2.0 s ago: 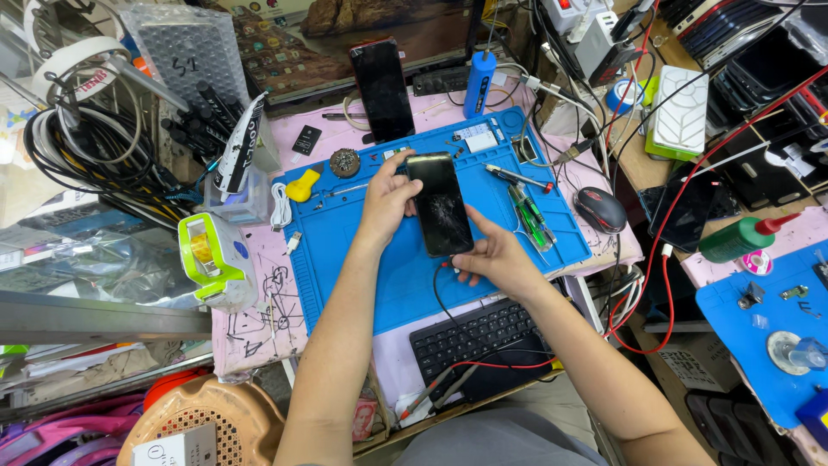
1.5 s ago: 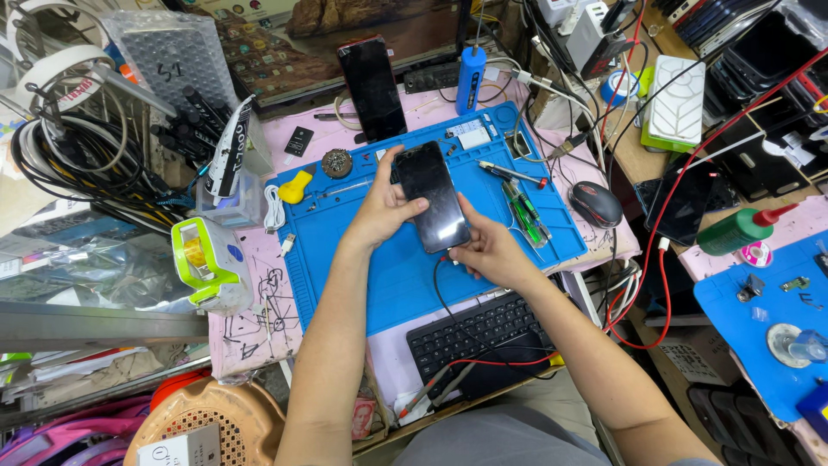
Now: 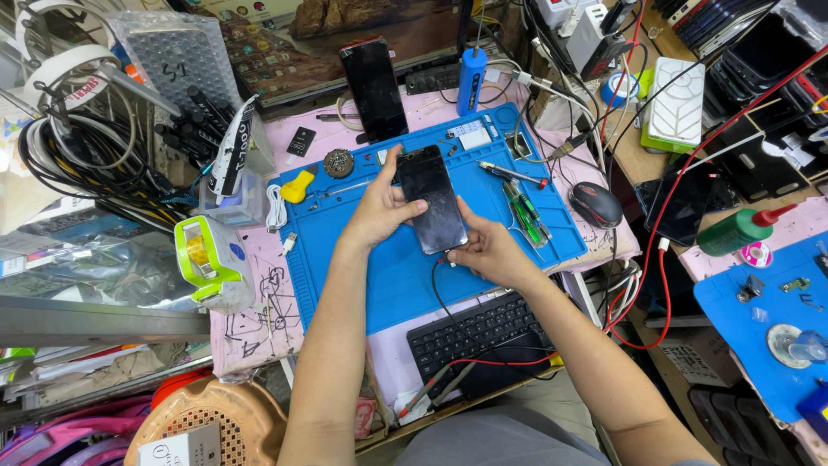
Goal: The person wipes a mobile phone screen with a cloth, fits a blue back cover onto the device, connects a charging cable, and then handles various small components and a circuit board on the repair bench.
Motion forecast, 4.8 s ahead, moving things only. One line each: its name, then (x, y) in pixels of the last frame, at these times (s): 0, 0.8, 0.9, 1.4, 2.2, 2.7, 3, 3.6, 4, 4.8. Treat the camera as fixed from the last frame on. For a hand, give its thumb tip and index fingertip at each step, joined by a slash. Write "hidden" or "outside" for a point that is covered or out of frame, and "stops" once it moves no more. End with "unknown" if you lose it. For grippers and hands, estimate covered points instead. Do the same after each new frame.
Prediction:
black smartphone with cracked screen: (432, 199) (433, 204) (432, 204) (433, 217) (421, 218) (416, 211) (412, 214) (417, 221) (418, 226) (417, 232)
black charging cable: (440, 298) (439, 304) (440, 305) (447, 318) (439, 319) (450, 312) (455, 311) (485, 307) (488, 311) (490, 316)
left hand: (425, 205)/(396, 145) (425, 209)/(393, 154) (426, 211)/(395, 157) (427, 225)/(392, 174) (413, 223)/(385, 184) (410, 222)/(373, 182) (404, 225)/(364, 185) (380, 215)/(365, 187) (371, 217)/(365, 202) (365, 227)/(363, 222)
right hand: (451, 257)/(457, 196) (453, 252)/(459, 204) (456, 247)/(461, 206) (458, 257)/(463, 221) (449, 264)/(453, 228) (449, 263)/(449, 225) (453, 259)/(452, 224) (472, 237)/(480, 212) stops

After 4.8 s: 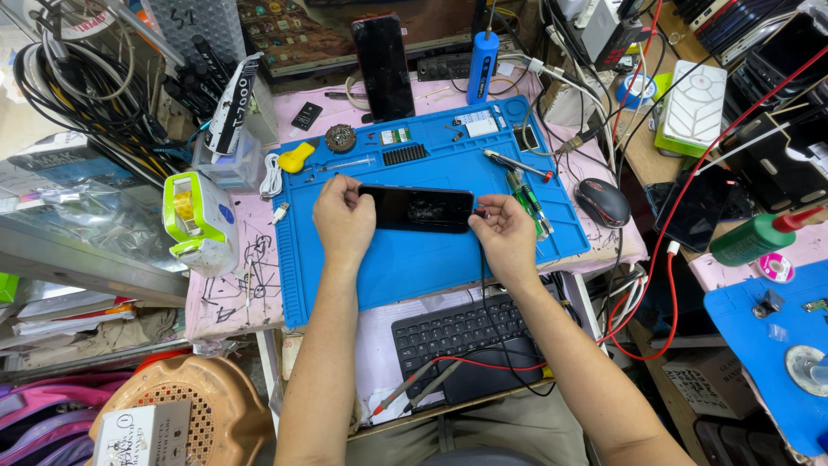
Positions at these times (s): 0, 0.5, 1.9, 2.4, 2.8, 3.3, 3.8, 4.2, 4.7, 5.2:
left hand: (363, 197)/(361, 192) (362, 198)/(363, 200) (375, 201)/(381, 184) stops
right hand: (471, 219)/(479, 200) (471, 219)/(479, 201) (470, 220)/(477, 202) (469, 219)/(475, 202) (469, 219)/(475, 201) (468, 219)/(474, 201) (468, 218)/(474, 200) (468, 219)/(475, 201) (464, 223)/(474, 198) (455, 233)/(473, 194)

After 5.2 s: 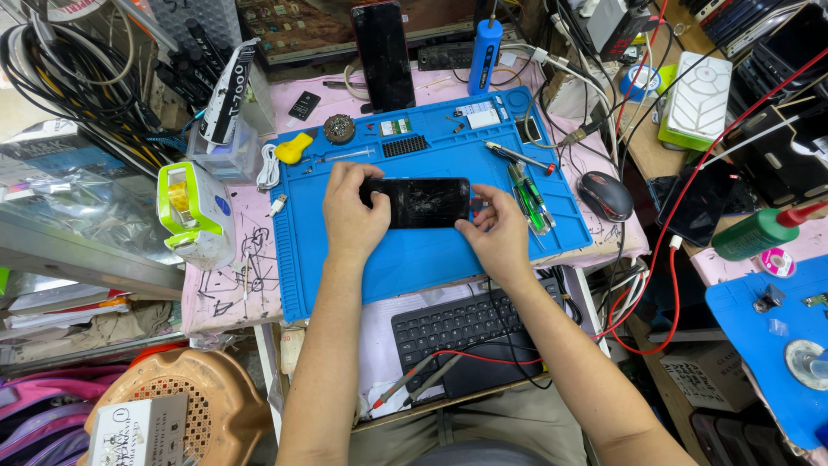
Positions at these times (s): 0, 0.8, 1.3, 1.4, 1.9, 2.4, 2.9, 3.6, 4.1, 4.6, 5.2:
black smartphone with cracked screen: (414, 203) (417, 191) (414, 172) stops
black charging cable: (492, 300) (487, 303) (497, 293) (498, 294) (484, 271) stops
green brush: (527, 194) (527, 194) (527, 194) (527, 194) (527, 194) (526, 195) (524, 191) (484, 217) (471, 229) stops
green-handled metal pry tool: (538, 201) (538, 201) (538, 201) (538, 201) (538, 201) (538, 201) (538, 201) (538, 201) (538, 201) (539, 197) (455, 229)
left hand: (376, 194)/(378, 176) (367, 190)/(358, 167) (376, 189)/(357, 154) (375, 191)/(358, 156) (369, 189)/(367, 169) (373, 190)/(376, 177) (374, 189)/(378, 178) (376, 190)/(380, 181) (376, 191)/(381, 180) (376, 191)/(382, 181) (412, 198)/(418, 181)
right hand: (457, 226)/(475, 186) (459, 218)/(474, 171) (457, 194)/(468, 149) (457, 191)/(467, 153) (509, 197)/(509, 178) (521, 209)/(536, 194) (535, 207)/(544, 203) (497, 237)/(501, 232) (524, 217)/(532, 216) (549, 210)/(553, 211) (478, 248)/(480, 245)

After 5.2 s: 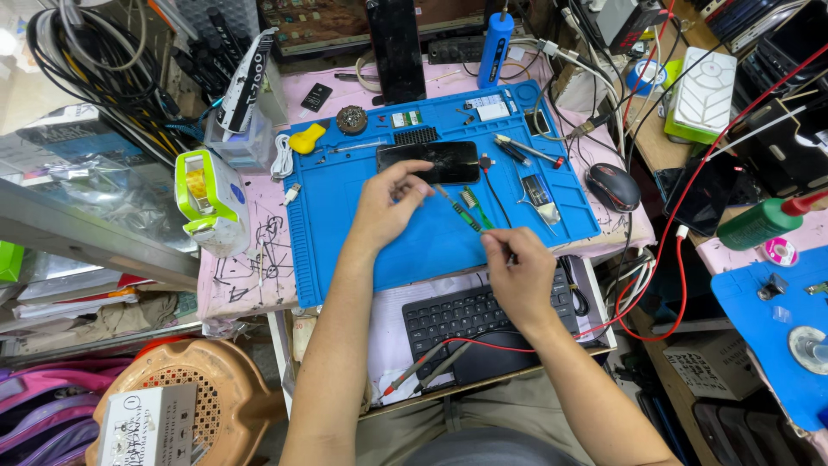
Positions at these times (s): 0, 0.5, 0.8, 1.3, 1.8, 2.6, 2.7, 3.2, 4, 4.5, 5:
green-handled metal pry tool: (466, 216) (441, 221) (437, 226) (446, 235) stops
thin silver metal tool: (528, 198) (528, 198) (528, 198) (528, 198) (528, 198) (510, 195) (497, 197) (439, 228) (428, 238) stops
left hand: (422, 187)/(428, 170) (426, 190)/(426, 178) (427, 190)/(427, 193) (427, 191)/(429, 187) (410, 177)/(410, 172) (415, 182)/(416, 176) (419, 184)/(420, 177) (423, 188)/(425, 198) (435, 214)/(434, 204) (436, 226)/(434, 205) (429, 209)/(429, 186)
right hand: (487, 236)/(489, 233) (452, 257)/(456, 242) (450, 261)/(452, 241) (461, 255)/(467, 256) (471, 247)/(476, 246) (528, 221)/(531, 221) (518, 226)/(520, 228) (466, 262)/(469, 264) (431, 285)/(436, 292) (426, 272)/(432, 297) (428, 270)/(427, 293)

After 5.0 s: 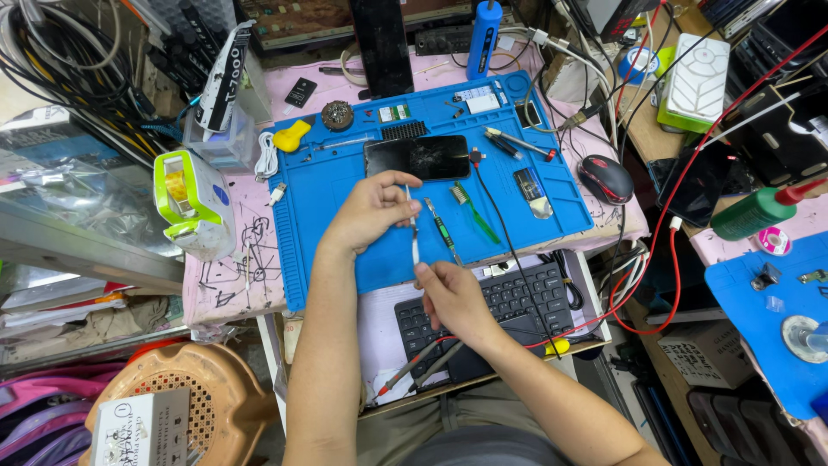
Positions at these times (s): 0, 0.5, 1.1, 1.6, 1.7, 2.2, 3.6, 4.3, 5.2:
red-capped precision screwdriver: (520, 144) (518, 142) (514, 128) (486, 148) (490, 148) (496, 149) (490, 157) (521, 139) (523, 151)
black USB stick: (506, 146) (506, 146) hidden hidden hidden (373, 238) (366, 244) stops
left hand: (420, 207)/(419, 183) (417, 211)/(409, 183) (382, 154)/(380, 143) (456, 165)/(454, 146) (444, 168)/(443, 161) (372, 214)/(373, 211) (371, 148)/(369, 155) (349, 151)/(336, 167) (312, 154)/(306, 140)
right hand: (420, 269)/(420, 292) (536, 154)/(533, 138) (530, 138)/(535, 136) (508, 148)/(510, 148) (509, 151)/(510, 149) (508, 156)/(504, 156) (506, 164)/(509, 155) (525, 146)/(537, 138) (519, 149)/(542, 122)

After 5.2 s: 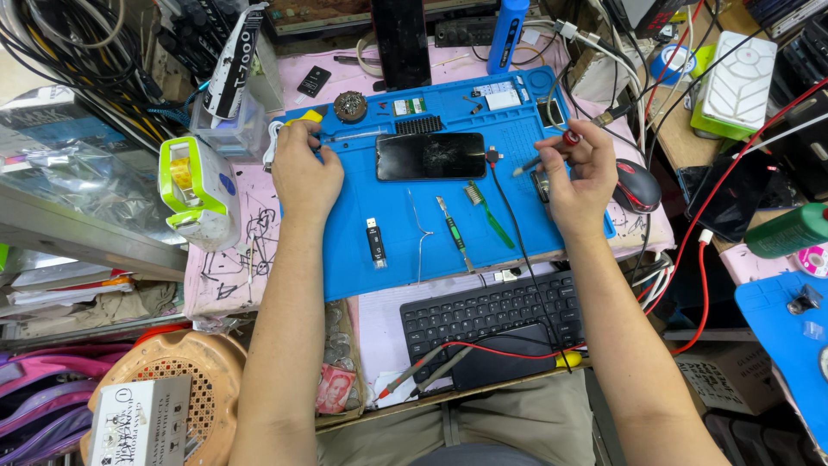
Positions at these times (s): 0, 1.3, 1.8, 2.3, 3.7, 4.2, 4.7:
red-capped precision screwdriver: (545, 154) (534, 143) stops
yellow opening tool: (307, 120) (302, 126) (311, 133) (339, 248) stops
round tin of metal wool: (351, 107) (351, 107) (351, 107) (351, 107) (348, 107) (330, 94) (326, 102)
left hand: (324, 148)/(318, 132) (305, 149)/(286, 119) (320, 154)/(304, 135) (354, 266)/(336, 256) (360, 118)/(342, 79) (309, 87)/(337, 63) (347, 119)/(344, 82)
right hand: (541, 151)/(567, 123) (530, 152)/(529, 142) stops

